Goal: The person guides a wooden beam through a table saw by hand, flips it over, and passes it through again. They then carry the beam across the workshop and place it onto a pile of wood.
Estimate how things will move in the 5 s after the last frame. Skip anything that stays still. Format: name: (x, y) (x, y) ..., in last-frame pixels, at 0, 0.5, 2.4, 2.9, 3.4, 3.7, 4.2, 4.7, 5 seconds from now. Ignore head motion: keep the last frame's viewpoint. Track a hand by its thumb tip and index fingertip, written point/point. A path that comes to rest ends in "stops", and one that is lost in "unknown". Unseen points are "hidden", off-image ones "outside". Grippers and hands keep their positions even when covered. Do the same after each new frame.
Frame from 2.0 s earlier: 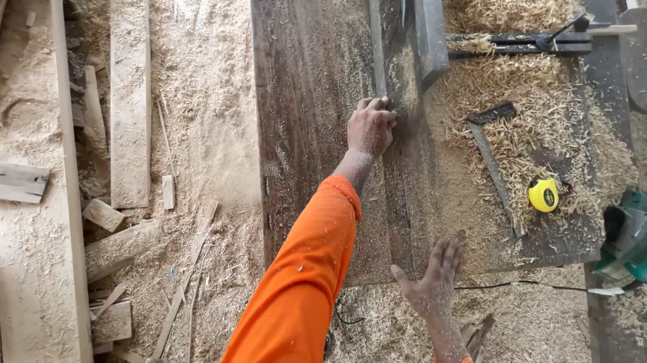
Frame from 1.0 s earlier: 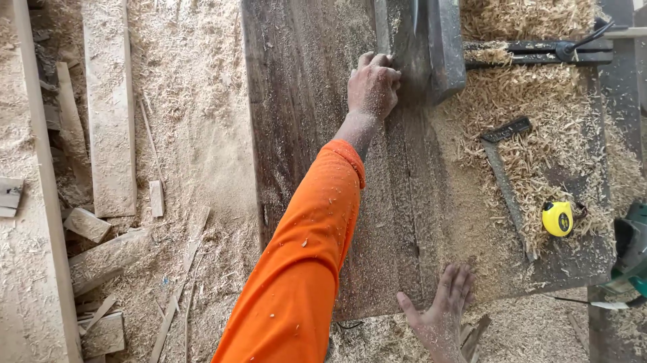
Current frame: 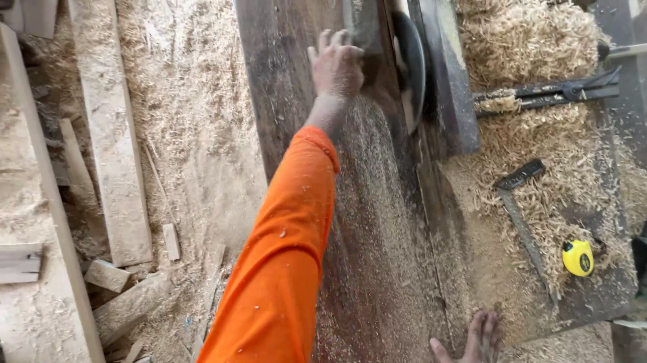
long dark wooden beam: (364, 25) outside (458, 311) (453, 281) (443, 250) (449, 227) (443, 239) (441, 210) (435, 185)
left hand: (355, 60)/(360, 56) (329, 44)/(294, 14) (478, 302)/(442, 258) (468, 255)/(433, 212) (467, 228)/(432, 181) (497, 305)/(446, 250) (473, 278)/(434, 231) (470, 247)/(428, 198) (464, 231)/(424, 181)
right hand: (437, 338)/(485, 308) (466, 304)/(478, 291) unknown

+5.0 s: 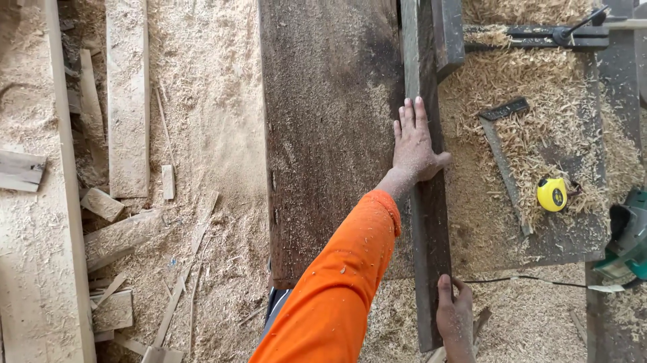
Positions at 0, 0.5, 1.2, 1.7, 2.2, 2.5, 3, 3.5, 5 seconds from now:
long dark wooden beam: (426, 111) (422, 90) (421, 73) (421, 53) (426, 51) (427, 62) (419, 48) (431, 28) (337, 201)
left hand: (448, 156)/(414, 98) (446, 133)/(411, 73) (451, 178)/(414, 121) (447, 148)/(413, 87) (448, 133)/(410, 72) (373, 189)/(351, 155) (351, 203)/(336, 175) (352, 197)/(336, 169) (138, 302)/(132, 282)
right hand: (445, 275)/(456, 281) (415, 287)/(451, 258) (414, 252)/(448, 220) (412, 224)/(446, 189) (413, 205)/(448, 171) (411, 188)/(447, 151) (408, 157)/(444, 119) (427, 123)/(468, 77) (385, 194)/(364, 173)

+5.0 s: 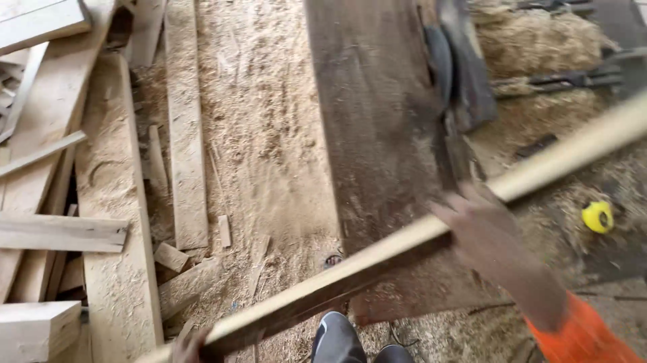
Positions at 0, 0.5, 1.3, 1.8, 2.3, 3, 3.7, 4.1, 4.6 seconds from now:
long dark wooden beam: (414, 240) (482, 307) (482, 270) (481, 257) (485, 238) (483, 191) (481, 166) (477, 155) (478, 145)
left hand: (232, 336)/(229, 316) (456, 255)/(479, 243) (520, 301)/(473, 253) (513, 284)/(473, 239) (514, 264)/(472, 219) (509, 221)/(468, 179) (510, 241)/(471, 197) (505, 223)/(466, 175) (505, 204)/(465, 157)

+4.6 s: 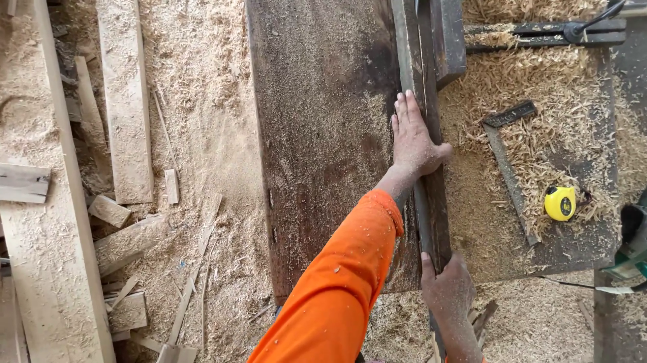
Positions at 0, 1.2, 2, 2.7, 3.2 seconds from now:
long dark wooden beam: (420, 76) (387, 258) (358, 187) (359, 172) (359, 174)
left hand: (445, 144)/(404, 90) (416, 310)/(375, 264) (370, 198)/(341, 159) (366, 198)/(341, 155) (375, 204)/(339, 161)

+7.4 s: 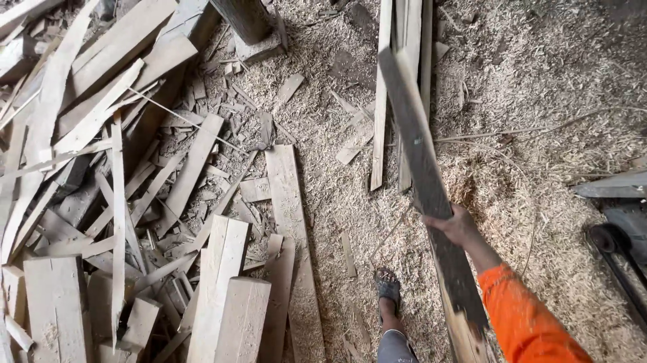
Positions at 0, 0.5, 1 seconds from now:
long dark wooden beam: (435, 202) (384, 82) (384, 82)
right hand: (426, 217)/(450, 206) (409, 214)/(429, 203) (458, 332)/(480, 341)

